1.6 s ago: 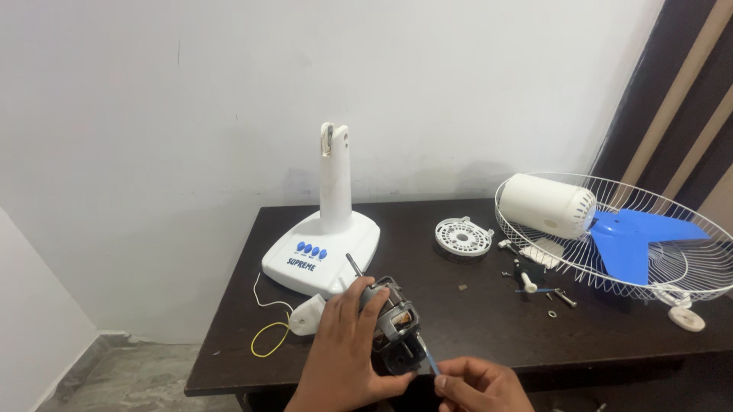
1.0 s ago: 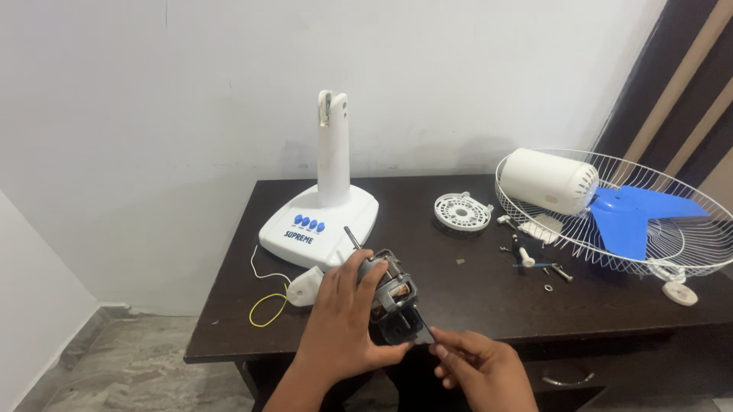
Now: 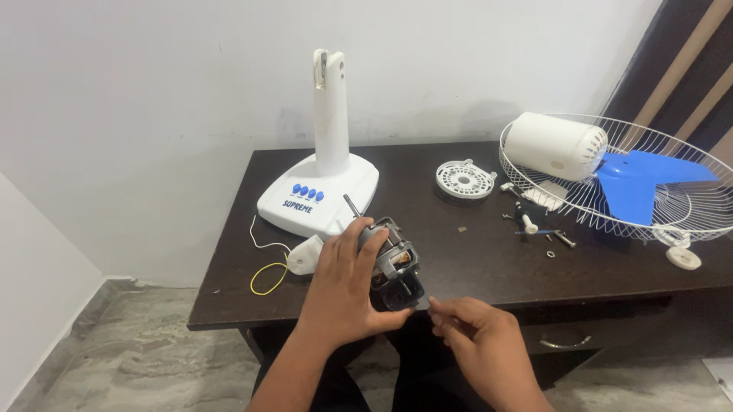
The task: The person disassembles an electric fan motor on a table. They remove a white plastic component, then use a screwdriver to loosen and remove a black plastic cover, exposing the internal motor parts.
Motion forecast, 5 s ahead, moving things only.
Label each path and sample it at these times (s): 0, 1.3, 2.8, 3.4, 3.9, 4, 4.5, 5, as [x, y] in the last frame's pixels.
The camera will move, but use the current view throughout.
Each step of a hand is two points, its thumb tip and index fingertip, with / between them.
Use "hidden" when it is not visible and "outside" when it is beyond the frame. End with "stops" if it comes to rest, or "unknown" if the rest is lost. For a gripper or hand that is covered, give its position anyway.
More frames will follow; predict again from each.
thin blue screwdriver: [428, 301] [434, 262] [434, 262] [442, 263] [502, 243] stops
black plastic cover: [401, 291] [400, 290] [401, 290] [402, 290] [403, 283] [400, 286] [412, 274] [414, 271]
left hand: [404, 314]/[380, 231] [405, 316]/[383, 232] [405, 312]/[381, 228] [406, 313]/[382, 229] [405, 309]/[383, 224] [405, 307]/[381, 223] [407, 298]/[383, 217] [407, 299]/[379, 203]
right hand: [433, 320]/[428, 299] [423, 276]/[426, 281] [560, 239]/[565, 231] [431, 309]/[435, 281] [477, 269]/[462, 240] [433, 277]/[433, 242] [391, 301]/[427, 236] [403, 293]/[434, 248]

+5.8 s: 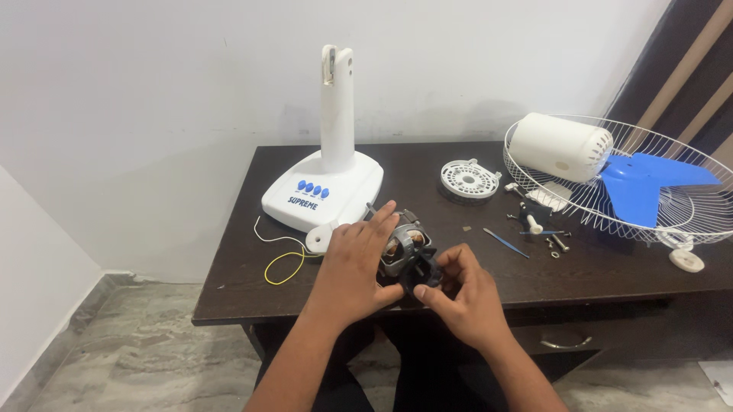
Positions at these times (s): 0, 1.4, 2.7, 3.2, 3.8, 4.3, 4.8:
black plastic cover: [420, 274] [427, 282] [437, 291] [466, 235] [605, 174] [580, 187] [580, 187]
left hand: [398, 288]/[394, 216] [398, 285]/[391, 214] [400, 280]/[389, 214] [400, 281]/[389, 218] [404, 283]/[393, 216] [408, 282]/[392, 216] [403, 270]/[380, 216]
right hand: [420, 289]/[438, 270] [444, 285]/[442, 282] [452, 298]/[445, 285] [472, 251]/[478, 226] [614, 179]/[615, 154] [599, 183]/[608, 168] [442, 234]/[449, 219]

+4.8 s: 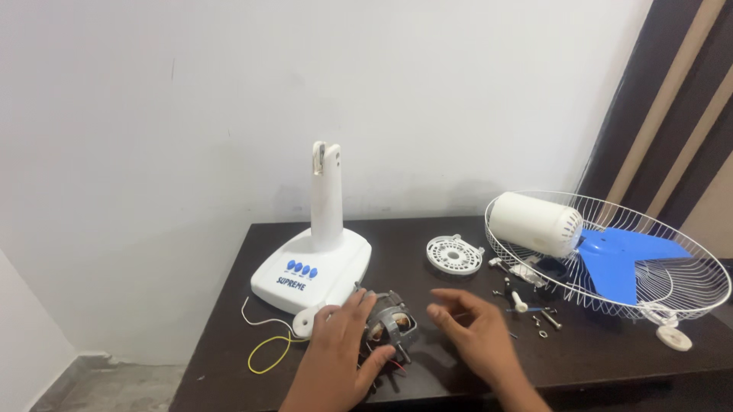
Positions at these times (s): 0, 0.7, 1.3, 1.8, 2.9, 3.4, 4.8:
metal fan motor with white bracket and wires: [387, 322] [387, 328] [398, 320] [405, 328] [401, 328] [401, 331] [397, 323]
left hand: [391, 352]/[368, 295] [392, 363]/[372, 302] [388, 337]/[388, 315] [397, 372]/[386, 313] [432, 343]/[362, 305] [411, 362]/[374, 297] [396, 342]/[380, 291]
right hand: [430, 311]/[436, 294] [407, 323]/[403, 299] [396, 350]/[406, 281] [402, 368]/[422, 296] [403, 369]/[427, 321] [436, 339]/[435, 304] [427, 333]/[426, 325]

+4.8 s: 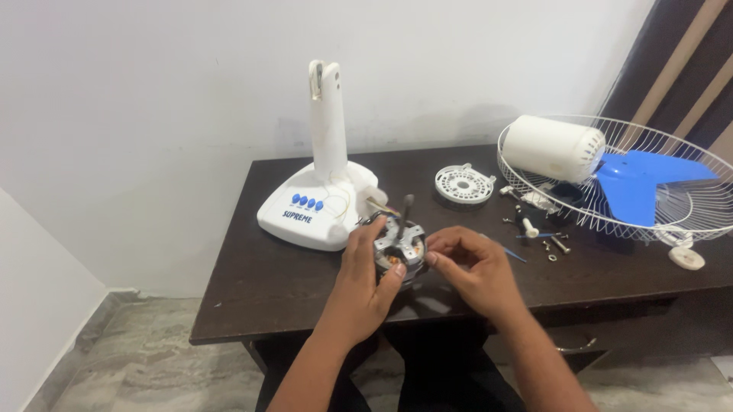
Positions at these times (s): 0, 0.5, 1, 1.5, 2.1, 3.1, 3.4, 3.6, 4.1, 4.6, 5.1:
metal fan motor with white bracket and wires: [399, 251] [419, 253] [421, 248] [425, 240] [426, 245] [426, 249] [426, 250] [427, 249] stops
left hand: [398, 268]/[380, 220] [428, 271]/[420, 228] [424, 258]/[422, 218] [437, 283]/[426, 230] [423, 286]/[432, 237] [425, 286]/[433, 246] [423, 288]/[430, 245] [421, 286]/[428, 243] stops
right hand: [430, 259]/[429, 252] [453, 281]/[453, 269] [446, 277]/[450, 280] [445, 273]/[447, 270] [447, 280]/[448, 274] [444, 278]/[450, 280] [450, 282]/[451, 277] [447, 339]/[458, 337] outside outside outside

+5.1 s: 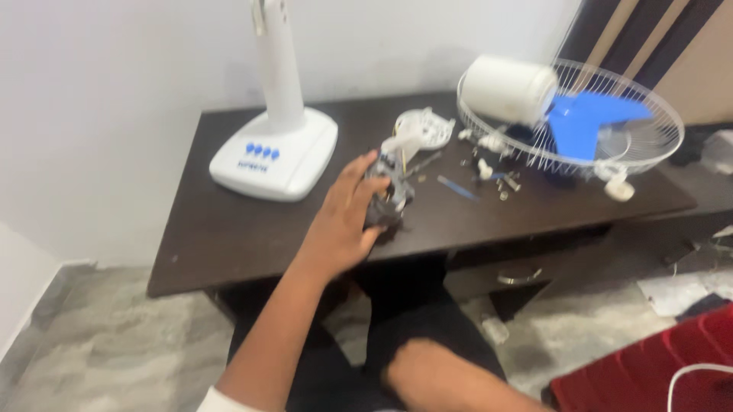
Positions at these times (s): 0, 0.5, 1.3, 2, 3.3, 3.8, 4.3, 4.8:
metal fan motor with white bracket and wires: [388, 190] [387, 188] [387, 192] [390, 193] [378, 197] [371, 203] stops
thin blue screwdriver: [457, 188] [457, 188] [457, 188] [457, 188] [468, 239] [423, 224] [419, 219] [419, 217]
left hand: [383, 230]/[386, 185] [383, 229]/[386, 181] [387, 230]/[385, 183] [395, 239]/[384, 183] [397, 238]/[366, 181] [392, 238]/[361, 174] [385, 237]/[359, 172] [384, 239]/[359, 174]
right hand: [401, 385]/[407, 382] [354, 336]/[355, 336] [355, 363]/[350, 351] [369, 322]/[368, 319] [475, 249]/[477, 233] [426, 229]/[430, 232] [418, 219]/[422, 217] [421, 217]/[420, 215]

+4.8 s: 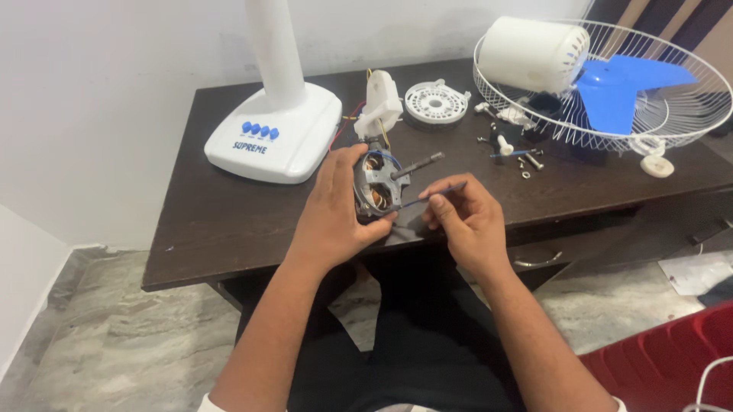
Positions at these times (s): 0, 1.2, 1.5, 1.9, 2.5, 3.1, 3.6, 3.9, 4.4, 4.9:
metal fan motor with white bracket and wires: [377, 184] [377, 183] [376, 181] [373, 183] [373, 184] [374, 184] [375, 186] [378, 182] [377, 184] [386, 166]
thin blue screwdriver: [431, 197] [419, 194] [423, 191] [419, 185] [420, 191] [426, 202] [429, 200] [433, 192] [425, 194] [426, 188]
left hand: [392, 221]/[363, 149] [391, 217]/[363, 146] [391, 217]/[362, 146] [389, 218]/[358, 145] [389, 220]/[358, 147] [390, 219]/[359, 149] [390, 220]/[363, 149] [392, 219]/[365, 146] [392, 220]/[367, 143] [396, 206]/[395, 126]
right hand: [433, 197]/[431, 195] [432, 183]/[420, 192] [429, 186]/[431, 167] [439, 174]/[449, 161] [435, 189]/[440, 172] [451, 206]/[446, 196] [438, 206]/[432, 191] [437, 192]/[440, 188] [434, 195]/[438, 194] [435, 194]/[422, 185]

